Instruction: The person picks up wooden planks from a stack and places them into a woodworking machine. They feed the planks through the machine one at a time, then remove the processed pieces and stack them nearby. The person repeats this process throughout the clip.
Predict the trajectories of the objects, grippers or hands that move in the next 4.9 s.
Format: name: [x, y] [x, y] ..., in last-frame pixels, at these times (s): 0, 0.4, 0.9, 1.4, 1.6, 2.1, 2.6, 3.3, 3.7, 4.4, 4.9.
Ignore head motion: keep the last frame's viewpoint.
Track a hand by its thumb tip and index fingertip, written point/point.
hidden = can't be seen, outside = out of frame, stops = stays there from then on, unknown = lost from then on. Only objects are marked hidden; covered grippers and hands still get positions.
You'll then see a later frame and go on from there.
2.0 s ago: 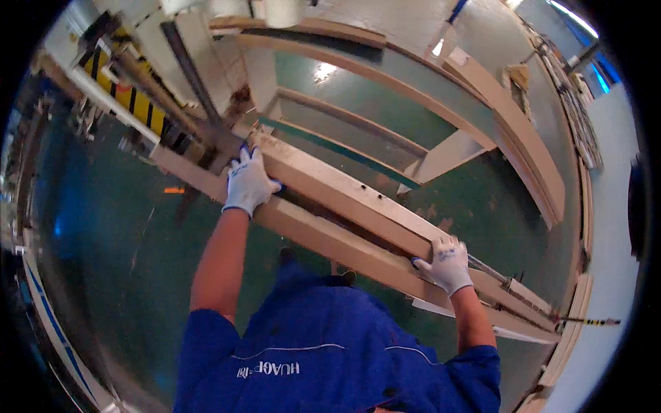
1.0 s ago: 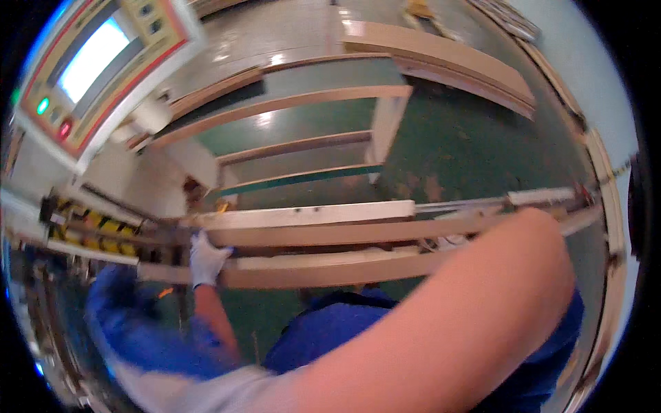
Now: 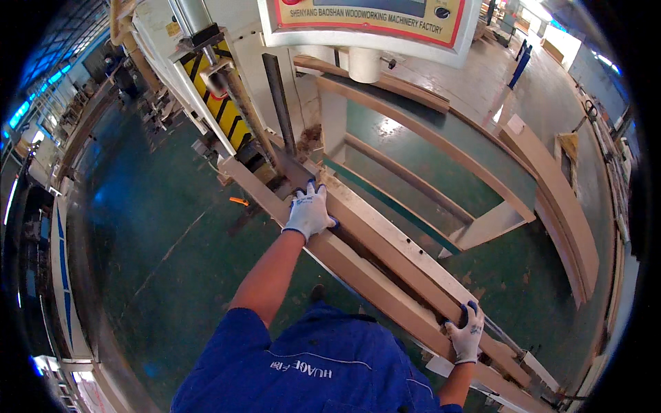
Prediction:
long brown wooden plank: [390, 259] [382, 248] [375, 246] [366, 237] [361, 232] [352, 223] [340, 213] hidden hidden hidden hidden
long brown wooden plank: [367, 287] [367, 287] [367, 287] [367, 287] [367, 287] [367, 287] [367, 287] [367, 287] [371, 282] [403, 277] [404, 267]
right hand: [448, 326]/[465, 306] [449, 326]/[466, 308] [447, 325]/[465, 308] [446, 324]/[464, 307] [446, 325]/[464, 308] [448, 323]/[464, 308] [452, 322]/[466, 308] [455, 321]/[468, 308] [433, 351]/[449, 328] [486, 363]/[501, 343] [484, 349]/[497, 330]

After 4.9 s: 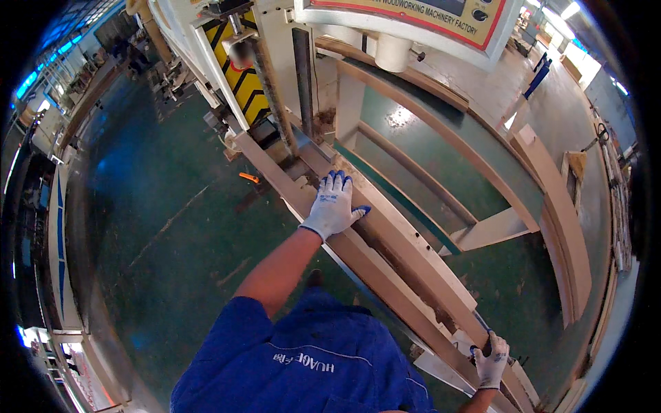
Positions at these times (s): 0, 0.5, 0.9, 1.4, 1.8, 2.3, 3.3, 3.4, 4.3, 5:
long brown wooden plank: [409, 260] [404, 254] [398, 245] [395, 246] [401, 251] [408, 251] [401, 251] [407, 258] [405, 255] [402, 250]
left hand: [367, 209]/[347, 177] [346, 192]/[333, 168] [347, 191]/[330, 169] [348, 189]/[329, 168] [345, 190]/[326, 170] [342, 190]/[324, 169] [349, 189]/[331, 172] [347, 190]/[327, 169] stops
right hand: [476, 353]/[491, 335] [453, 330]/[467, 309] [438, 309]/[454, 289] [451, 324]/[469, 308] [446, 325]/[467, 310] [442, 323]/[462, 310] [446, 325]/[466, 311] [448, 323]/[468, 308] [451, 327]/[470, 311] [474, 354]/[494, 343]

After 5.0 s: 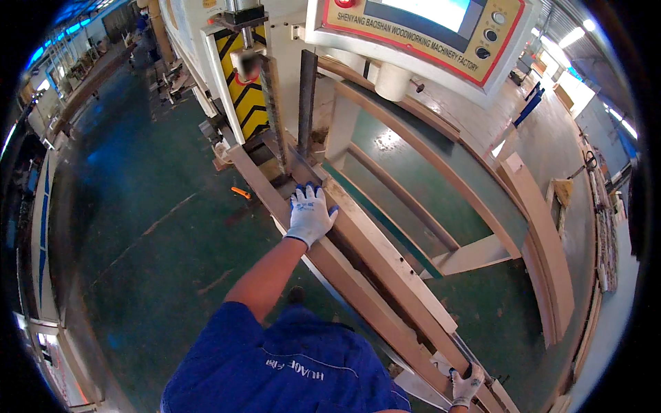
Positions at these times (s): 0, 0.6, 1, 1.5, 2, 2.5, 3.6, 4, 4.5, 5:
long brown wooden plank: [386, 274] [388, 276] [386, 275] [388, 281] [382, 274] [380, 273] [372, 263] [366, 256] [360, 248] [350, 238]
right hand: [453, 374]/[473, 364] [422, 336]/[441, 326] [401, 309]/[421, 299] [418, 333]/[439, 319] [412, 332]/[435, 321] stops

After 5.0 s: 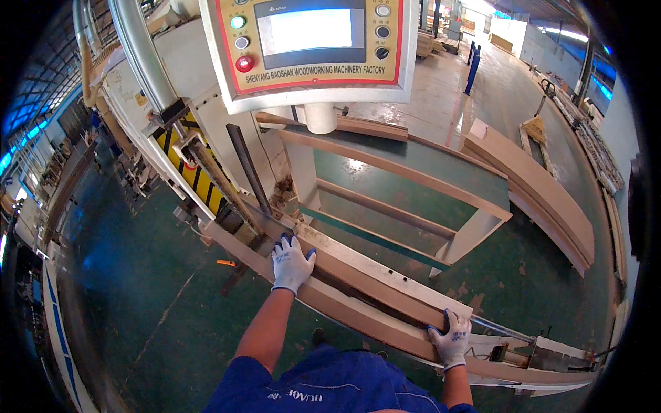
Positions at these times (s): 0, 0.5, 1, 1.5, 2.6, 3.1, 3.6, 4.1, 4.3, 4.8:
long brown wooden plank: [339, 269] [326, 263] [316, 256] hidden hidden hidden hidden hidden hidden hidden
long brown wooden plank: [356, 318] [356, 318] [356, 318] [356, 318] [353, 314] [375, 315] [397, 296] [391, 294] [386, 289] [389, 295]
right hand: [430, 330]/[449, 312] [432, 329]/[448, 313] [434, 328]/[448, 313] [434, 328]/[448, 312] [431, 363]/[445, 338] [473, 371]/[490, 347] [497, 354]/[508, 333] [489, 353]/[498, 330] [478, 350]/[487, 328] [449, 341]/[461, 318]

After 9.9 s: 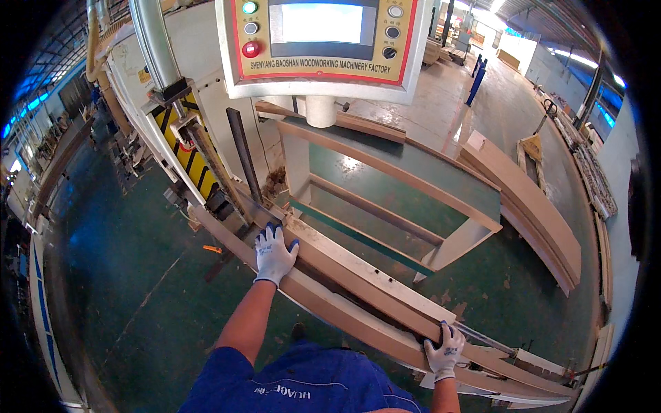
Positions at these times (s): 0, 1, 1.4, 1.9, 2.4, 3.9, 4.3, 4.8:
long brown wooden plank: [365, 293] [365, 293] [365, 292] [364, 292] [364, 292] [364, 286] [356, 283] [366, 293]
right hand: [426, 344]/[445, 325] [427, 344]/[445, 324] [426, 344]/[445, 325] [427, 344]/[445, 325] [427, 344]/[445, 325] [419, 334]/[432, 318] [374, 307]/[391, 292] [405, 334]/[423, 314]

